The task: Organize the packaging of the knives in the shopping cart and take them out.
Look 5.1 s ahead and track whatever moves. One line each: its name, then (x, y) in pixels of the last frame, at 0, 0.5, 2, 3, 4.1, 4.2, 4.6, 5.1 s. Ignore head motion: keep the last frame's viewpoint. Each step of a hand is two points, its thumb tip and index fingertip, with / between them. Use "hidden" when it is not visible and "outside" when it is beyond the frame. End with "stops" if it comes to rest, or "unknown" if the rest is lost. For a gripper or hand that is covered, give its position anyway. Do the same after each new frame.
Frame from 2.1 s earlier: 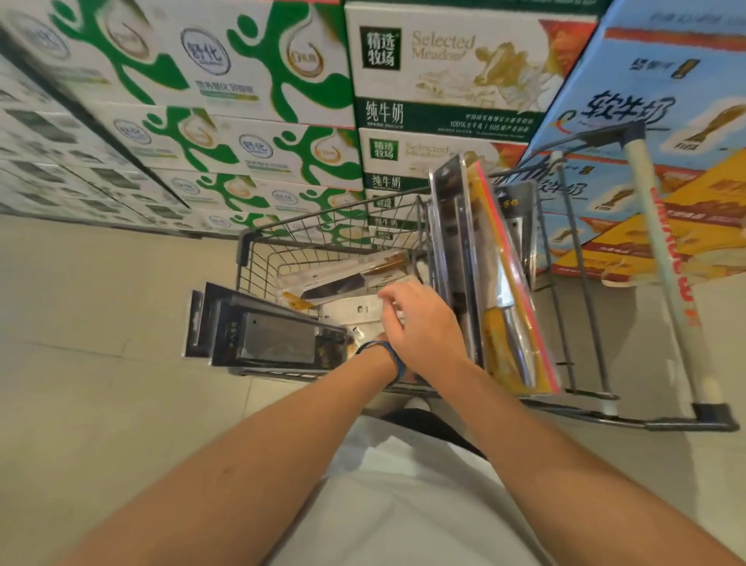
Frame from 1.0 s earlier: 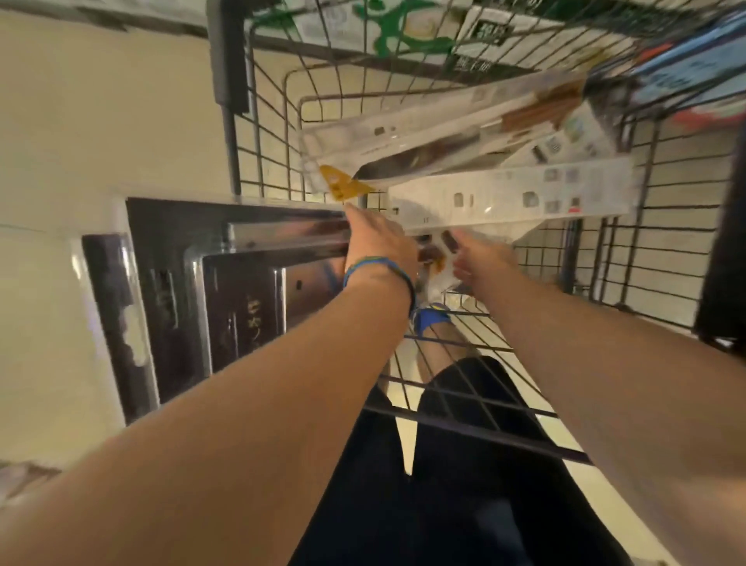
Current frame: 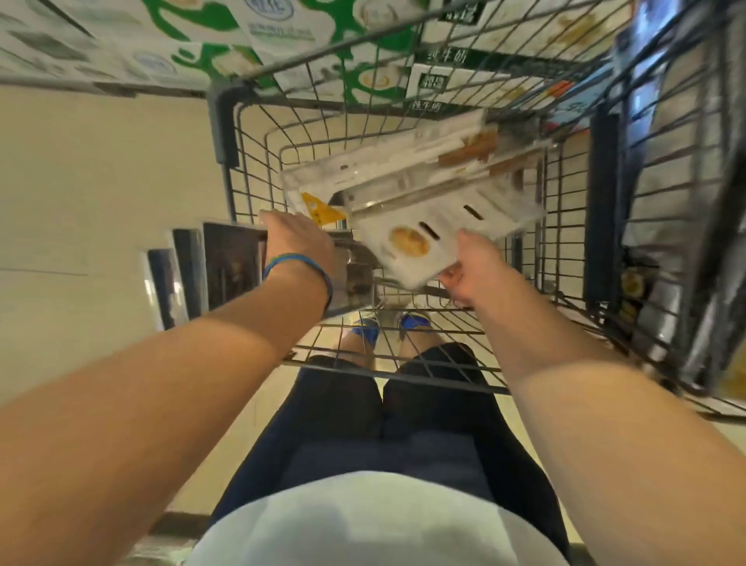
dark cleaver package with gold badge and white back: (443, 228) (436, 203) hidden outside outside outside outside hidden
stack of three black cleaver packages: (251, 274) (265, 309) (307, 267) stops
left hand: (315, 258)/(305, 223) (314, 293)/(293, 251) (710, 224)/(644, 222) (644, 274)/(624, 220) (736, 251)/(727, 179) (738, 243)/(738, 171) (630, 251)/(571, 262) (426, 307)/(405, 319)
right hand: (447, 233)/(440, 233) (468, 237)/(458, 228) unknown

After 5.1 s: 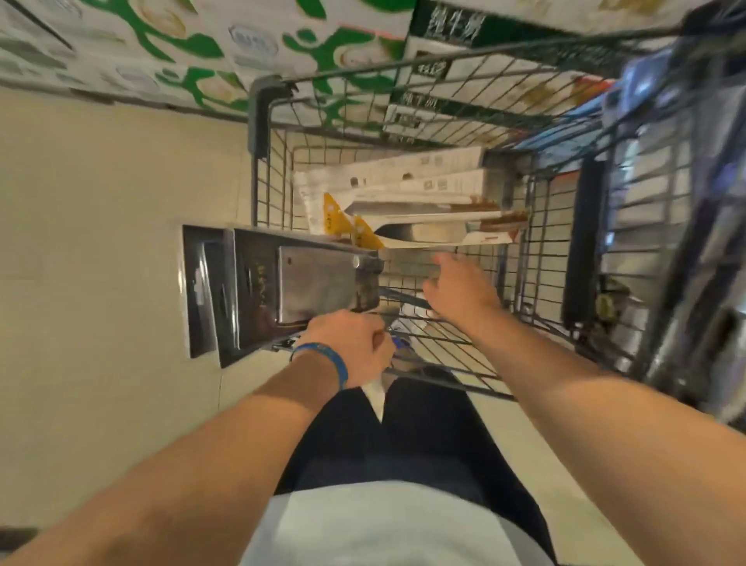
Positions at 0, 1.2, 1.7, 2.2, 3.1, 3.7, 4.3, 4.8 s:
pair of white-and-yellow knife packages: (402, 193) (400, 187) (402, 196) (416, 232) (347, 162) (311, 150) (337, 142) (325, 153)
white-and-yellow knife package: (437, 231) (437, 231) (437, 231) (437, 231) (448, 252) (433, 256) (429, 259) (436, 218)
left hand: (387, 336)/(368, 346) (393, 337)/(377, 345) (399, 338)/(382, 346) (411, 287)/(402, 294) (383, 193)/(372, 196) (356, 180)/(352, 184) (360, 185)/(353, 193) (360, 179)/(356, 190)
right hand: (422, 278)/(431, 262) (385, 208)/(401, 174) (397, 220)/(418, 168) (423, 251)/(420, 217) (454, 271)/(466, 256) (427, 241)/(449, 218) (418, 264)/(432, 242) (446, 245)/(463, 237)

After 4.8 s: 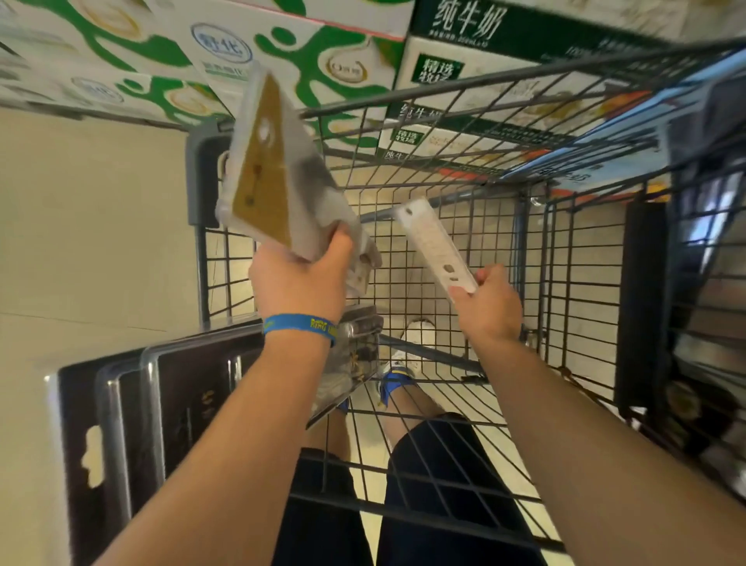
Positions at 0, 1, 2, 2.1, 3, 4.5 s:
pair of white-and-yellow knife packages: (294, 187) (309, 207) (378, 227) (380, 241) (389, 233) (388, 217)
white-and-yellow knife package: (441, 251) (389, 222) (401, 212) (403, 223) (450, 265) (405, 245)
left hand: (345, 218)/(339, 234) (286, 180)/(289, 204) (303, 198)/(331, 189) (286, 226)/(322, 216) (353, 216)/(356, 244) (370, 208)/(381, 244)
right hand: (454, 286)/(474, 275) (388, 265)/(407, 210) (413, 260)/(425, 193) (415, 266)/(415, 202) (481, 256)/(474, 274) (434, 218)/(425, 224)

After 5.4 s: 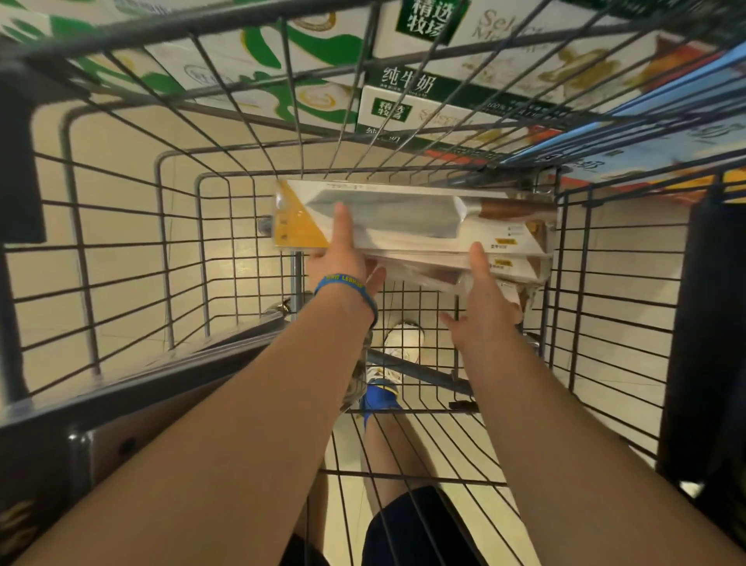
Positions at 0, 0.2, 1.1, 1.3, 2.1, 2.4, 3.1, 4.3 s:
pair of white-and-yellow knife packages: (408, 218) (412, 221) (409, 197) (405, 201) (414, 206) stops
white-and-yellow knife package: (431, 266) (435, 268) (409, 229) (411, 234) (419, 260) (490, 312) stops
left hand: (339, 206)/(348, 235) (345, 211)/(350, 237) (348, 204)/(362, 216) (357, 203)/(372, 221) (369, 234)/(372, 262) (390, 293)/(399, 315) unknown
right hand: (471, 243)/(481, 275) (465, 241)/(468, 259) (481, 190)/(484, 195) (488, 207)/(498, 219) (480, 261)/(455, 282) (458, 311)/(435, 328) unknown

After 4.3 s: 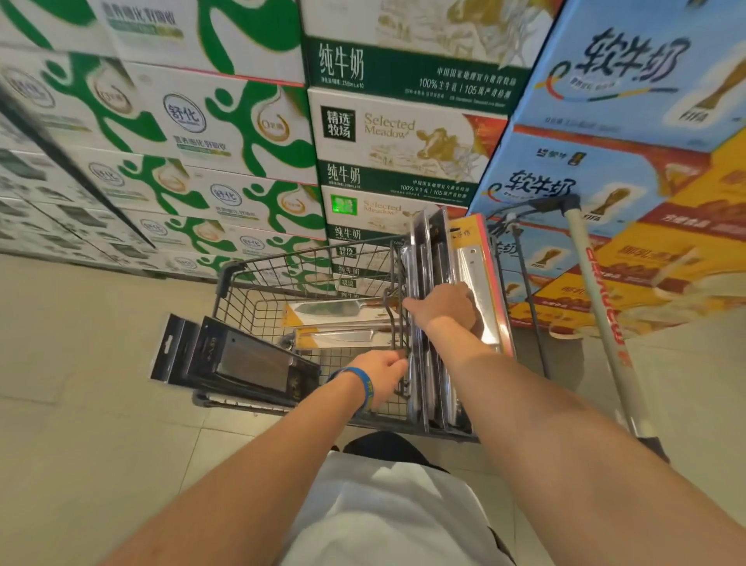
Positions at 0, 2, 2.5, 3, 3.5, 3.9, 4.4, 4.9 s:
yellow cleaver package with red edge: (480, 286) (480, 286) (480, 286) (480, 286) (480, 286) (480, 286) (480, 286) (442, 321)
bunch of dark knife packages with white backs: (431, 315) (298, 268) (321, 320) (325, 353) (330, 371) (348, 376) (341, 375) (349, 384)
right hand: (404, 297)/(441, 299) (277, 321)/(293, 270) (305, 353)/(320, 333) (308, 377)/(331, 347) (300, 426)/(322, 389) (341, 396)/(345, 387) (334, 380)/(330, 372) (435, 319)/(481, 305)

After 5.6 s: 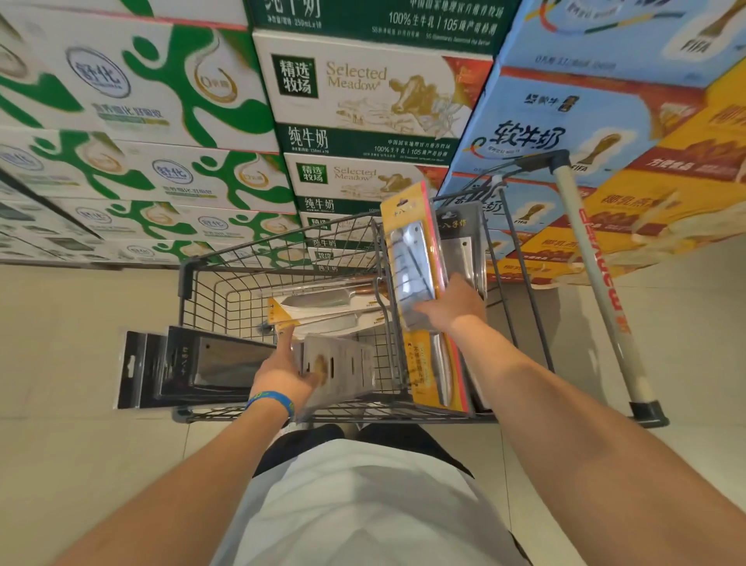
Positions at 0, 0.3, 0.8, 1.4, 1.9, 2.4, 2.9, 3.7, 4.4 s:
yellow cleaver package with red edge: (424, 292) (449, 272) (505, 122) (389, 122) (329, 242) (314, 361) (340, 358) (344, 362) (347, 369)
bunch of dark knife packages with white backs: (332, 371) (329, 367) (321, 364) (310, 364) (308, 366) (292, 366) (327, 361) (329, 362) (328, 374)
left hand: (313, 369)/(288, 325) (303, 368)/(311, 323) (296, 360)/(300, 333) (287, 363)/(293, 337) (287, 363)/(289, 338) (304, 363)/(298, 336) (332, 363)/(331, 314) (333, 324)/(307, 304) (336, 348)/(337, 316)
right hand: (418, 307)/(444, 291) (446, 282)/(471, 273) (438, 207)/(482, 190) (335, 236)/(359, 229) (302, 303)/(310, 304) (318, 398)/(331, 354) (317, 394)/(341, 357) (325, 346)/(354, 342) (322, 387)/(344, 358)

